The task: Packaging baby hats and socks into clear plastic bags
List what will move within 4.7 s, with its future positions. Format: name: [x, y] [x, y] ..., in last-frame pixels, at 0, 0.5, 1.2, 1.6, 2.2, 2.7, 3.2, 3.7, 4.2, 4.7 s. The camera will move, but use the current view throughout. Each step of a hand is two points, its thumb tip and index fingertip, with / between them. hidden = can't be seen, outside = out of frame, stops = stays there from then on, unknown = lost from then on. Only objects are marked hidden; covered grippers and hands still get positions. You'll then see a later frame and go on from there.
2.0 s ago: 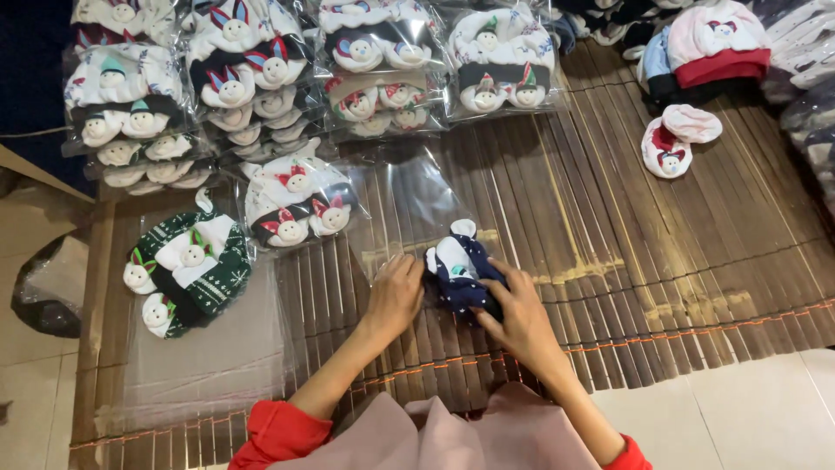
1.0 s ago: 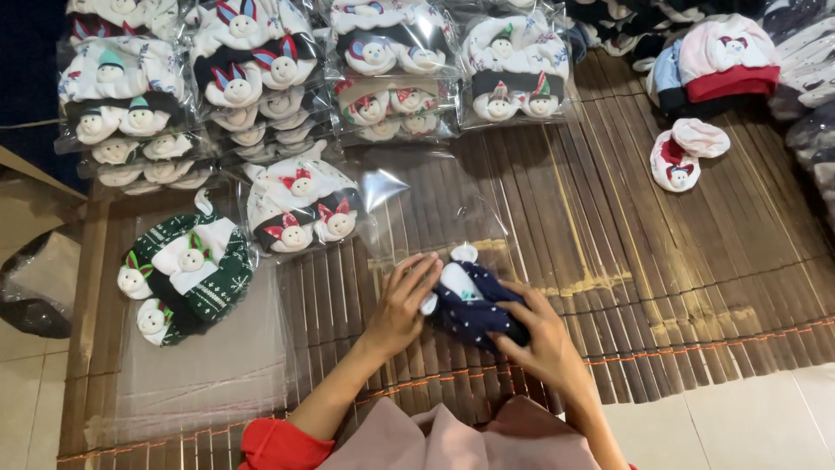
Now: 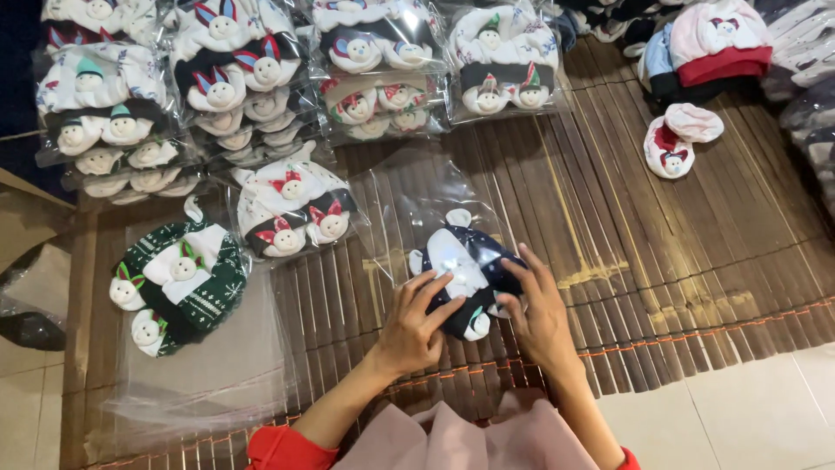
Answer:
navy baby hat with matching socks: [467, 272] [474, 277] [482, 270] [488, 273] [485, 255] stops
clear plastic bag: [441, 232] [448, 234] [469, 233] [475, 231] stops
left hand: [438, 323]/[467, 297] [455, 314]/[459, 288] [449, 296]/[457, 289] [471, 329]/[453, 286] [465, 323]/[464, 321] [492, 368]/[484, 341] [476, 329]/[470, 320] [471, 324]/[465, 307] [471, 326]/[462, 321] [462, 307]/[459, 290]
right hand: [496, 297]/[502, 263] [513, 282]/[523, 241] [525, 281]/[546, 257] [526, 301]/[547, 257] [531, 290]/[549, 277] [490, 311]/[474, 290] [485, 310]/[471, 294] [489, 315]/[470, 292] [474, 313]/[466, 291] [485, 315]/[477, 298]

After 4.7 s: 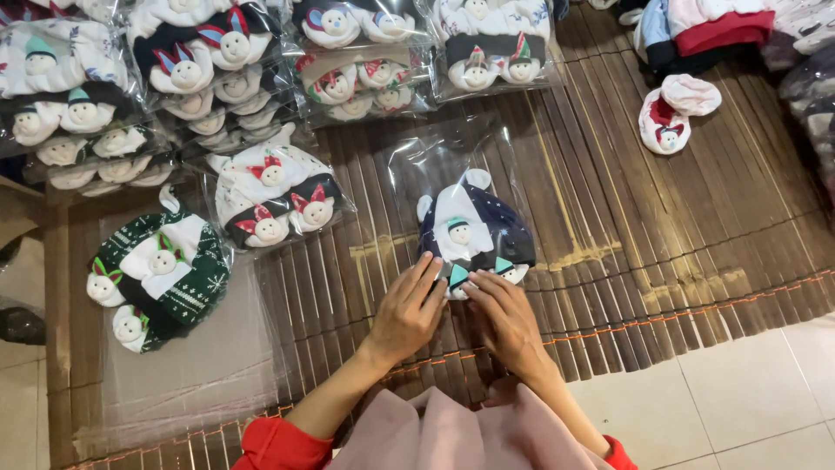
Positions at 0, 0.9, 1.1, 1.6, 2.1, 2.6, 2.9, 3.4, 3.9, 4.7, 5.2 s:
navy baby hat with matching socks: [472, 235] [471, 235] [471, 234] [467, 220] [460, 184] [453, 169] [459, 177] [459, 177] [459, 177] [469, 179] [469, 183]
clear plastic bag: [462, 213] [458, 213] [458, 213] [460, 216] [460, 207] [456, 202] [455, 204] [459, 214] [470, 205] [478, 205] [479, 208]
left hand: [448, 294]/[446, 276] [481, 353]/[480, 312] [479, 366]/[477, 319] [480, 366]/[473, 325] [479, 367]/[487, 318] [479, 367]/[487, 318] [469, 331]/[473, 318] [452, 311]/[448, 294] [421, 253]/[402, 222] [425, 237]/[398, 198] [429, 247]/[398, 197]
right hand: [472, 301]/[463, 285] [489, 291]/[478, 268] [474, 299]/[464, 269] [461, 288]/[461, 247] [442, 251]/[452, 205] [434, 240]/[445, 192] [469, 270]/[476, 228] [509, 303]/[504, 282] [562, 213]/[568, 204] [548, 206]/[550, 175] [541, 219]/[546, 175]

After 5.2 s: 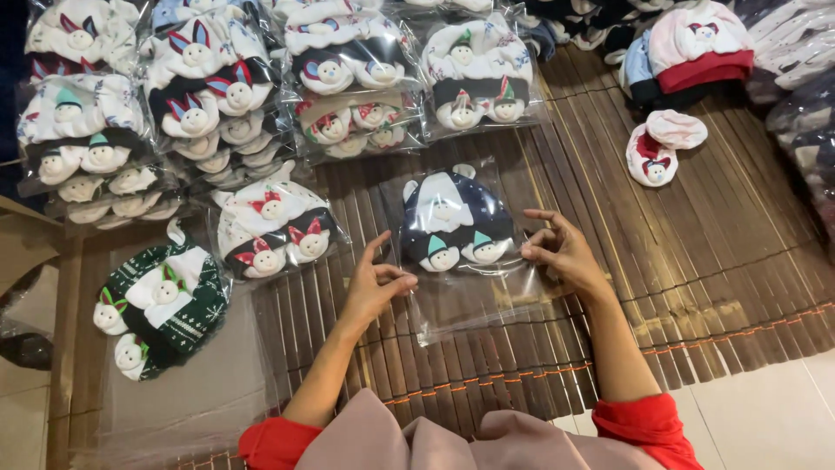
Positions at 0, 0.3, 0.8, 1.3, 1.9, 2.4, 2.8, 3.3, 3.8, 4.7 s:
navy baby hat with matching socks: [454, 219] [454, 216] [452, 216] [449, 222] [446, 222] [434, 227] [425, 228] [387, 216] [245, 202] [244, 198]
clear plastic bag: [462, 244] [460, 239] [455, 224] [451, 222] [446, 222] [433, 228] [424, 229] [386, 218] [243, 204] [243, 199]
left hand: [413, 281]/[385, 233] [402, 269]/[372, 229] [395, 265]/[364, 230] [400, 268]/[390, 250] [405, 265]/[351, 233] [395, 273]/[356, 232] [393, 272]/[348, 233] [347, 265]/[314, 216] [204, 252]/[167, 218] [205, 232]/[182, 216]
right hand: [522, 255]/[528, 212] [528, 251]/[537, 212] [529, 248]/[552, 221] [521, 247]/[532, 213] [509, 244]/[531, 200] [494, 259]/[504, 216] [451, 287]/[443, 250] [447, 259]/[416, 241] [293, 255]/[267, 229] [282, 243]/[260, 218]

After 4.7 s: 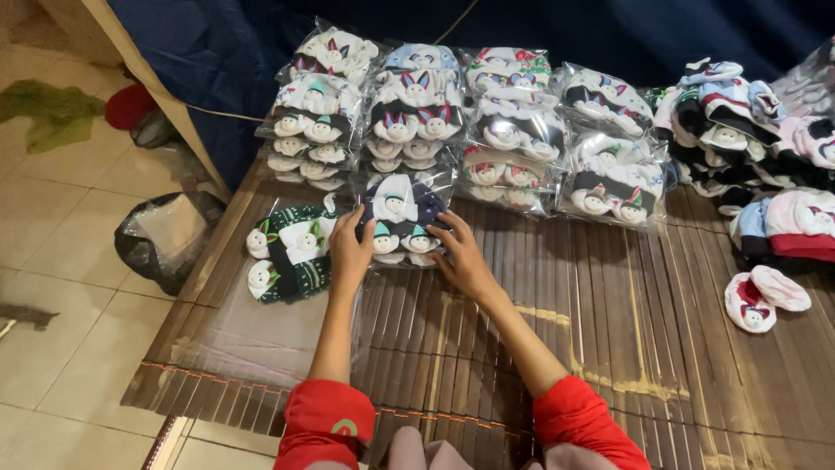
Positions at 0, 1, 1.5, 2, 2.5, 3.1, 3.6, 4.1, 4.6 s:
pink baby hat with red brim: [801, 225] [801, 225] [801, 225] [801, 225] [801, 225] outside outside [810, 263] [544, 292]
pink baby sock: [749, 305] [749, 305] [749, 305] [768, 301] outside outside outside [819, 261] [572, 303]
pink baby sock: [780, 287] [780, 287] [780, 287] [814, 292] outside outside outside outside [592, 303]
left hand: [373, 222]/[363, 204] [417, 243]/[392, 209] [434, 242]/[427, 222] [533, 320]/[542, 309] [570, 362]/[583, 347] [569, 358]/[584, 346] [563, 360]/[580, 347] [567, 356]/[582, 341] [534, 296]/[518, 273]
right hand: [428, 254]/[427, 228] [433, 261]/[431, 240] [526, 295]/[524, 273] [734, 306]/[776, 286] outside [805, 242]/outside outside outside [543, 341]/[548, 312]

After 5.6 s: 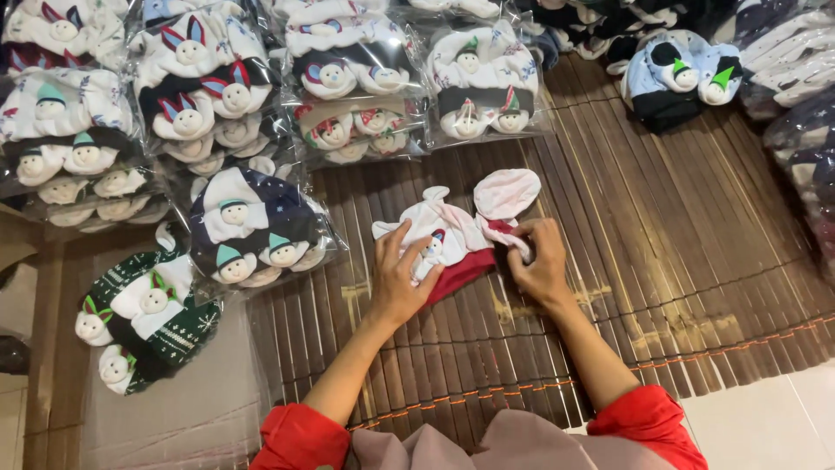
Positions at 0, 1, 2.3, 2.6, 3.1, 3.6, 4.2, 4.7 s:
pink baby sock: [502, 234] [516, 225] [470, 263] hidden hidden hidden [472, 269] [484, 265]
left hand: [443, 264]/[431, 240] [454, 270]/[457, 268] [455, 269]/[475, 248] [445, 268]/[469, 243] [457, 270]/[477, 255] [448, 270]/[467, 254] [448, 278]/[459, 261] [448, 280]/[458, 263]
right hand: [515, 250]/[515, 234] [537, 223]/[545, 210] [463, 287]/[456, 288] [463, 281]/[458, 280] [468, 274]/[460, 268] [462, 281]/[465, 261] [491, 266]/[484, 260] [511, 236]/[520, 211]

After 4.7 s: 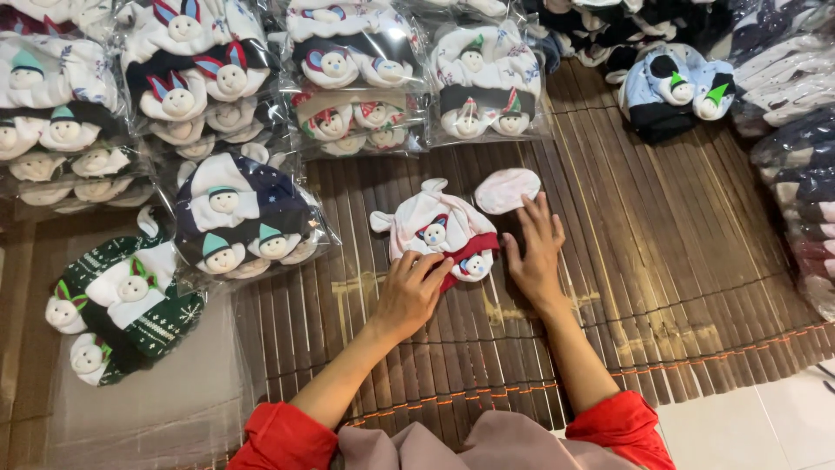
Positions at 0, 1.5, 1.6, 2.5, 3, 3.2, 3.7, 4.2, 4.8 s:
pink baby sock: [506, 189] [441, 259] [440, 262] [440, 285] [427, 276] hidden hidden hidden hidden
left hand: [442, 276]/[453, 259] [426, 270]/[426, 264] [425, 269]/[425, 264] [434, 271]/[429, 267] [448, 282]/[448, 271] [452, 279]/[450, 266] [453, 275]/[452, 258] [460, 279]/[444, 270] [451, 266]/[444, 266]
right hand: [506, 234]/[517, 209] [447, 296]/[438, 280] [442, 301]/[436, 289] [468, 274]/[464, 264] [475, 259]/[484, 255] [477, 259]/[473, 262] [468, 264]/[464, 252] [471, 264]/[472, 260] [474, 257]/[480, 251]

